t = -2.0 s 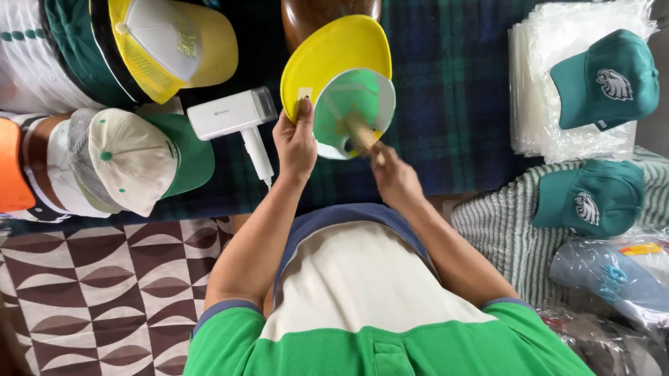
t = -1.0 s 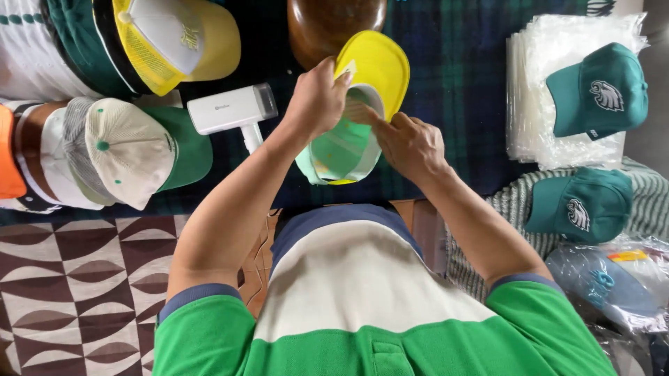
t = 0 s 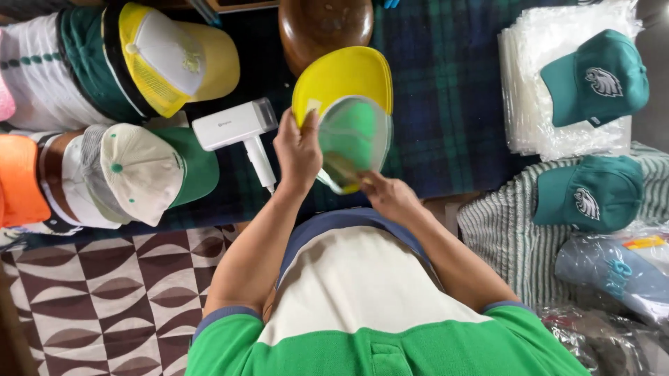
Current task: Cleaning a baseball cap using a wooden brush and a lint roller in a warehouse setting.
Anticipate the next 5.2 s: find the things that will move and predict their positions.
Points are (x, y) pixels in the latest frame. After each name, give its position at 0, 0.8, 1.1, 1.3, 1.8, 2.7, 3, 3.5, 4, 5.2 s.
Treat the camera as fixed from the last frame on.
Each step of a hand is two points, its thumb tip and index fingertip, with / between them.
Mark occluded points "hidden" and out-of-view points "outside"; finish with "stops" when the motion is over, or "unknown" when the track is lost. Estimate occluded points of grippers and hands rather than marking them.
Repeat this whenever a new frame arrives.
mint green cap with yellow brim: (347, 118) (332, 131) (344, 138) (333, 140) (338, 119) (321, 30) (324, 38) (333, 128) stops
wooden brush: (348, 172) (408, 127) (406, 125) stops
left hand: (311, 114)/(313, 113) (296, 153)/(288, 150) (307, 190)/(318, 192) (302, 185)/(302, 170) (288, 117)/(284, 95) (268, 1)/outside (266, 8)/(277, 2) (281, 107)/(287, 96) (301, 73)/(314, 71) (298, 95)/(292, 70)
right hand: (369, 192)/(362, 182) (401, 131)/(400, 132) (389, 95)/(381, 90) (373, 106)/(364, 89) (380, 86)/(380, 73) outside outside (379, 92)/(366, 77) (361, 68)/(352, 69) (364, 95)/(361, 72)

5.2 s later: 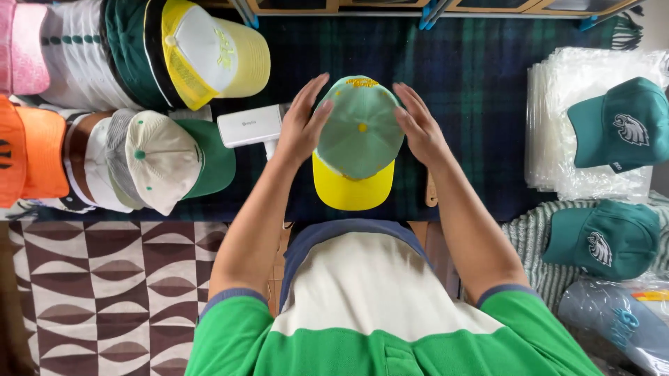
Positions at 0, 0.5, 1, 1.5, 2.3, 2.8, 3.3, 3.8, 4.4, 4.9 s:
wooden brush: (431, 188) (433, 162) (436, 143) (356, 86) (381, 67) (398, 74) (365, 92) (407, 95) (421, 140) (407, 88)
left hand: (330, 102)/(327, 77) (331, 70)/(335, 73) (339, 158)/(309, 131) (350, 161)/(314, 129) (365, 131)/(352, 101) (355, 129)/(340, 96) (348, 130)/(335, 97) (345, 131)/(333, 100) stops
right hand: (395, 110)/(395, 87) (401, 74)/(385, 72) (433, 170)/(443, 168) (386, 109)/(378, 96) (401, 85)/(392, 77) (412, 104)/(413, 89) (389, 113)/(393, 120) (422, 128)/(422, 112) (421, 168)/(423, 152) (419, 113)/(416, 100)

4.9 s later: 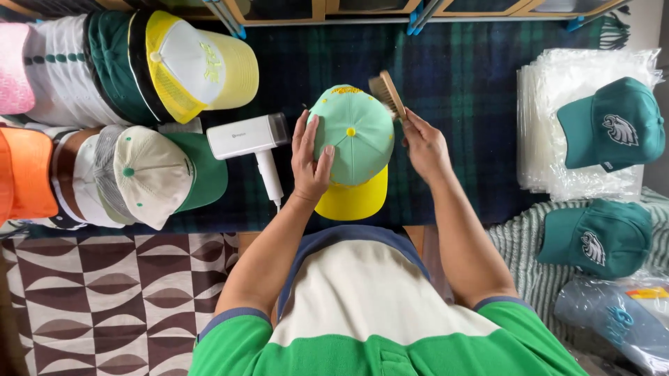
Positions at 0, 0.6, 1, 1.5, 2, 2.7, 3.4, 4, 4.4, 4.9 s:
wooden brush: (392, 100) (405, 138) (360, 111) (406, 137) (378, 150) (341, 177) (422, 157) (368, 188) (387, 138) (390, 97)
left hand: (329, 146)/(315, 116) (333, 147)/(316, 116) (329, 147)/(309, 117) (328, 146)/(309, 117) (304, 176)/(312, 185) (303, 186)/(313, 189) (314, 187)/(317, 186) stops
right hand: (407, 123)/(404, 110) (415, 165)/(413, 150) (383, 135)/(377, 125) (418, 157)/(414, 142) (392, 177)/(396, 157) (359, 196)/(358, 184) (418, 185)/(423, 176) (395, 185)/(400, 175) (402, 161)/(396, 150) (407, 117)/(404, 118)

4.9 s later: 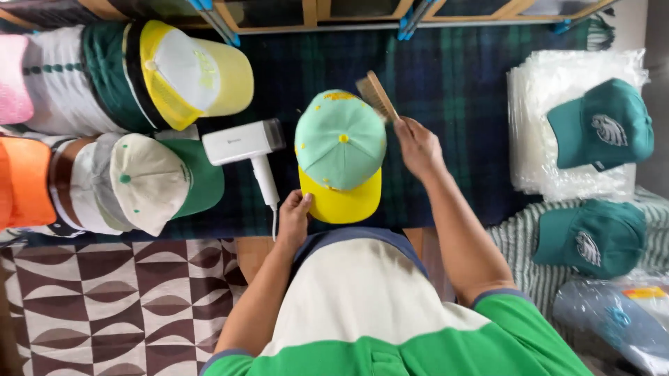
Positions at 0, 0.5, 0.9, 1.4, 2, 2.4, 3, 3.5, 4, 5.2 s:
wooden brush: (382, 101) (314, 124) (322, 114) (321, 89) (309, 103) (332, 87) (359, 109) (305, 129) (284, 140) (310, 82)
left hand: (307, 194)/(312, 193) (336, 153)/(335, 146) (295, 126)/(301, 117) (318, 87)/(308, 97) (296, 124)/(290, 102) (313, 91)/(316, 90) (339, 117)/(343, 103) (306, 168)/(312, 137) (282, 171)/(273, 142) (297, 103)/(293, 83)
right hand: (399, 121)/(396, 122) (335, 165)/(338, 148) (346, 158)/(345, 147) (350, 158)/(346, 152) (375, 107)/(364, 100) (378, 108)/(366, 104) (385, 110)/(376, 105) (359, 106)/(353, 93) (362, 103)/(357, 94) (385, 106)/(378, 106)

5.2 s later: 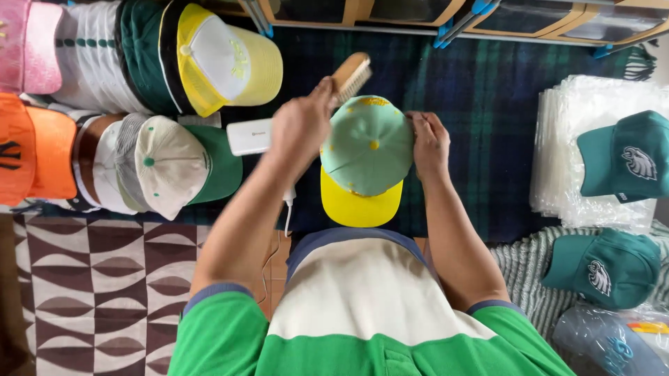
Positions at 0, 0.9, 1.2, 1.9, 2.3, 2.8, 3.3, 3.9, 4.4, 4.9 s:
mint green cap with yellow brim: (365, 160) (363, 159) (364, 160) (367, 159) (366, 162) (365, 160) (373, 149) (365, 164) (366, 159) (368, 154)
wooden brush: (347, 82) (385, 165) (311, 174) (327, 157) (359, 133) (310, 150) (317, 135) (318, 139) (366, 155) (346, 211)
left hand: (331, 102)/(329, 81) (361, 191)/(366, 174) (313, 201)/(301, 179) (324, 188)/(319, 169) (345, 161)/(339, 142) (306, 172)/(302, 163) (340, 161)/(338, 163) (334, 188)/(331, 182) (332, 186)/(333, 184) (325, 188)/(331, 187)
right hand: (419, 115)/(411, 113) (399, 113)/(393, 103) (401, 111)/(395, 102) (401, 111)/(395, 103) (396, 108)/(383, 103) (396, 106)/(382, 104) (339, 180)/(337, 151) (344, 144)/(339, 140) (394, 172)/(388, 165) (373, 225)/(374, 223)

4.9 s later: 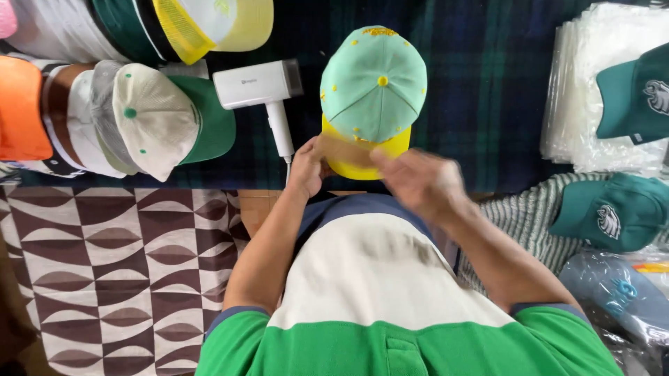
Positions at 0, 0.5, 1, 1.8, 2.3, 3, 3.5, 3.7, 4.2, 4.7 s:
wooden brush: (353, 155) (424, 160) (430, 156) (435, 136) (446, 80) (433, 133) (431, 90) (430, 120) (445, 98) (434, 81)
left hand: (326, 141)/(332, 140) (324, 149)/(330, 147) (323, 147)/(329, 146) (326, 148)/(329, 143) (336, 157)/(335, 151) (323, 145)/(314, 138) (356, 49)/(360, 26) (351, 47)/(357, 30) (342, 43)/(348, 32) (339, 45)/(347, 37)
right hand: (384, 168)/(384, 167) (438, 176)/(443, 168) (443, 171)/(449, 164) (449, 143)/(454, 137) (448, 115)/(451, 116) (443, 152)/(441, 152) (435, 117)/(423, 128) (430, 144)/(414, 155) (450, 127)/(444, 125) (445, 107)/(435, 107)

